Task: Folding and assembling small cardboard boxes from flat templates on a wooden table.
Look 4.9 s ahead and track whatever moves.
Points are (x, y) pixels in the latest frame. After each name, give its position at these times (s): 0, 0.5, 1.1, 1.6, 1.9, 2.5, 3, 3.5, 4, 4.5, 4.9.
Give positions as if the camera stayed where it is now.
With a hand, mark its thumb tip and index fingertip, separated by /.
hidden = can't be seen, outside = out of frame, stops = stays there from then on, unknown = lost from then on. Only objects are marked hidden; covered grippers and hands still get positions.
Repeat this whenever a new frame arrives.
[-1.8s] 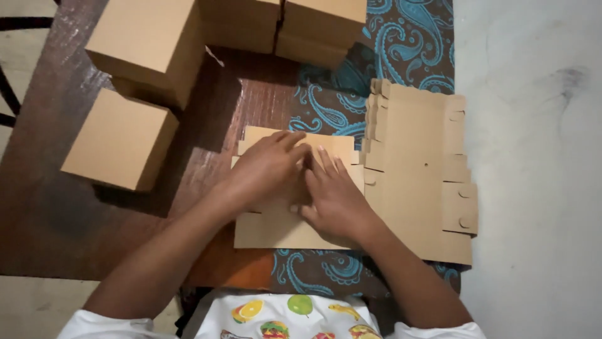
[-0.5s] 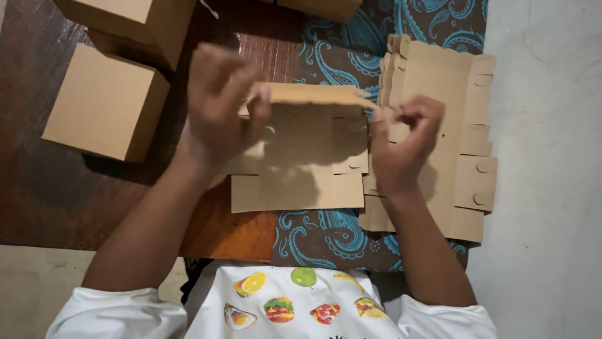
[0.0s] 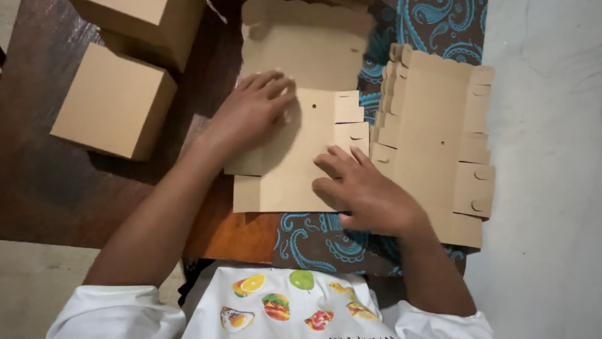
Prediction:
brown cardboard box template with scalloped lid: (301, 118) (309, 107) (310, 95) (298, 109) (298, 113) (295, 113) (296, 113) (294, 114) (296, 115) (290, 120) (290, 100)
left hand: (283, 114)/(294, 100) (245, 74)/(266, 95) (269, 77)/(256, 66) (275, 113)/(256, 90) (299, 130)/(300, 84) (304, 141)/(302, 95) (314, 150)/(314, 108) (315, 133)/(308, 65) (305, 147)/(306, 71) (307, 140)/(301, 93) (310, 142)/(295, 140)
right hand: (341, 216)/(317, 188) (371, 134)/(380, 126) (350, 128)/(385, 91) (330, 144)/(337, 126) (346, 134)/(351, 107) (331, 155)/(335, 140) (319, 165)/(312, 146) (313, 170)/(323, 146) (312, 171)/(345, 100) (309, 178)/(341, 98) (335, 144)/(341, 143)

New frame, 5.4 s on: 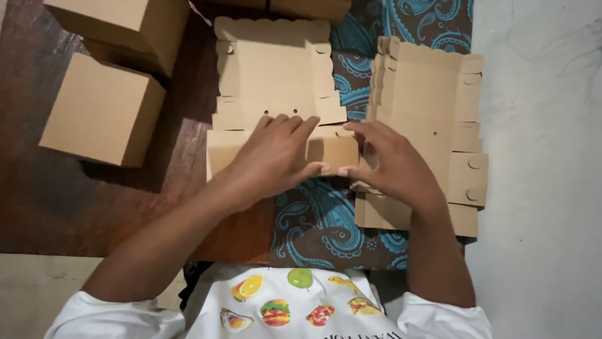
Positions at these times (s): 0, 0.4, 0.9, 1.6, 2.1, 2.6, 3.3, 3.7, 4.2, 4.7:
left hand: (322, 168)/(318, 121) (334, 173)/(337, 158) (322, 154)/(311, 161) (330, 168)/(331, 147) (334, 169)/(335, 157) (322, 168)/(328, 153) (338, 136)/(326, 138) (339, 128)/(331, 133) (329, 107)/(330, 103) (322, 105)/(323, 99)
right hand: (343, 172)/(343, 124) (360, 145)/(353, 127) (346, 153)/(338, 143) (337, 163)/(340, 151) (335, 161)/(339, 149) (331, 168)/(340, 147) (354, 123)/(357, 103) (344, 123)/(344, 105) (330, 139)/(342, 115) (339, 145)/(339, 127)

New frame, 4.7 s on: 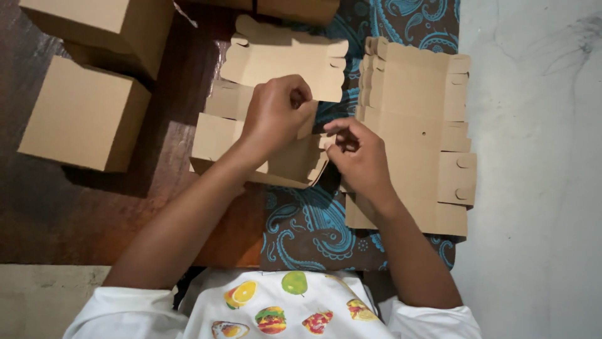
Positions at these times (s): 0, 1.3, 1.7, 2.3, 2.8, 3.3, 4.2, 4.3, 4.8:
brown cardboard box template with scalloped lid: (268, 105) (286, 103) (296, 103) (303, 92) (302, 91) (301, 88) (307, 87) (307, 87) (303, 86)
left hand: (309, 106)/(310, 101) (320, 141)/(326, 130) (236, 104)/(231, 94) (251, 108)/(245, 93) (265, 113)/(261, 96) (239, 114)/(231, 97) (258, 106)/(253, 86) (258, 104)/(253, 84) (256, 95)/(255, 81)
right hand: (328, 146)/(327, 128) (332, 137)/(339, 122) (346, 132)/(349, 127) (295, 151)/(293, 114) (266, 155)/(271, 114) (264, 134)/(259, 95) (270, 118)/(263, 104) (269, 118)/(267, 87) (274, 104)/(273, 89)

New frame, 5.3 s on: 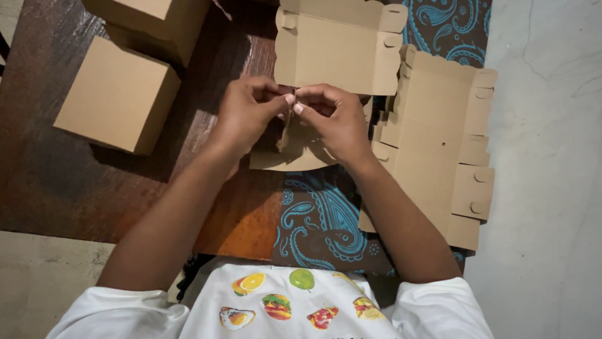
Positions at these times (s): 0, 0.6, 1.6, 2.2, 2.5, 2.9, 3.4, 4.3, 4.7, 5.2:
brown cardboard box template with scalloped lid: (329, 87) (327, 85) (327, 87) (342, 77) (341, 80) (344, 83) (345, 82) (348, 88) stops
left hand: (289, 100)/(285, 92) (287, 96)/(284, 94) (275, 107)/(269, 117) (282, 123)/(281, 127) (288, 113)/(290, 114) (288, 116)/(290, 116) (291, 111)/(295, 114) (300, 115)/(304, 120) (303, 121)/(304, 122) (293, 114)/(290, 115)
right hand: (293, 106)/(295, 89) (294, 108)/(290, 96) (290, 163)/(286, 154) (302, 125)/(300, 122) (301, 127)/(292, 115) (304, 124)/(296, 107) (305, 120)/(299, 108) (301, 124)/(298, 110) (302, 125)/(295, 111) (300, 125)/(292, 109)

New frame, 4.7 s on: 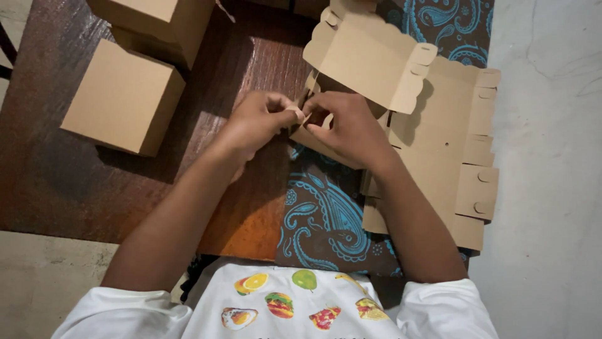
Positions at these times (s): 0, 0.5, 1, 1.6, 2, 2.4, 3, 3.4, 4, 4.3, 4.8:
left hand: (307, 121)/(308, 122) (297, 115)/(294, 116) (297, 123)/(296, 124) (302, 122)/(299, 126) (294, 121)/(297, 115) (290, 120)/(294, 118) (295, 126)/(295, 122) (298, 128)/(289, 131) (296, 91)/(288, 91) (297, 88)/(290, 49) (301, 94)/(301, 77)
right hand: (306, 126)/(299, 111) (304, 125)/(296, 109) (314, 122)/(308, 111) (310, 117)/(306, 108) (315, 117)/(309, 105) (311, 128)/(311, 114) (303, 130)/(306, 114) (298, 135)/(295, 121) (439, 78)/(445, 69) (415, 65)/(424, 41) (415, 47)/(472, 2)

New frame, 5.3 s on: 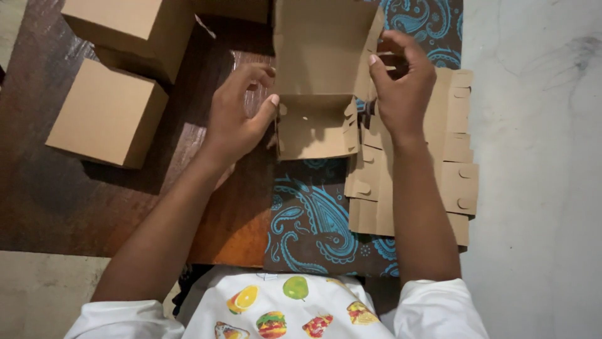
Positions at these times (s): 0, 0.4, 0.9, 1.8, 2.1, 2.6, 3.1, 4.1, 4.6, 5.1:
brown cardboard box template with scalloped lid: (320, 90) (321, 88) (291, 85) (299, 84) (297, 84) (300, 83) (308, 87) (331, 127) stops
left hand: (273, 96)/(269, 90) (371, 82)/(374, 11) (363, 84)/(375, 73) (367, 84)/(374, 70) (364, 84)/(371, 71) (364, 84)/(376, 63) (271, 35)/(260, 12) (329, 65)/(339, 56) (347, 78)/(336, 81) (352, 81)/(341, 84)
right hand: (373, 56)/(382, 33) (372, 72)/(378, 51) (371, 98)/(370, 78) (367, 85)/(379, 71) (368, 89)/(376, 75) (369, 84)/(378, 67) (371, 80)/(375, 66) (354, 91)/(353, 79) (355, 88)/(363, 80) (367, 92)/(368, 73)

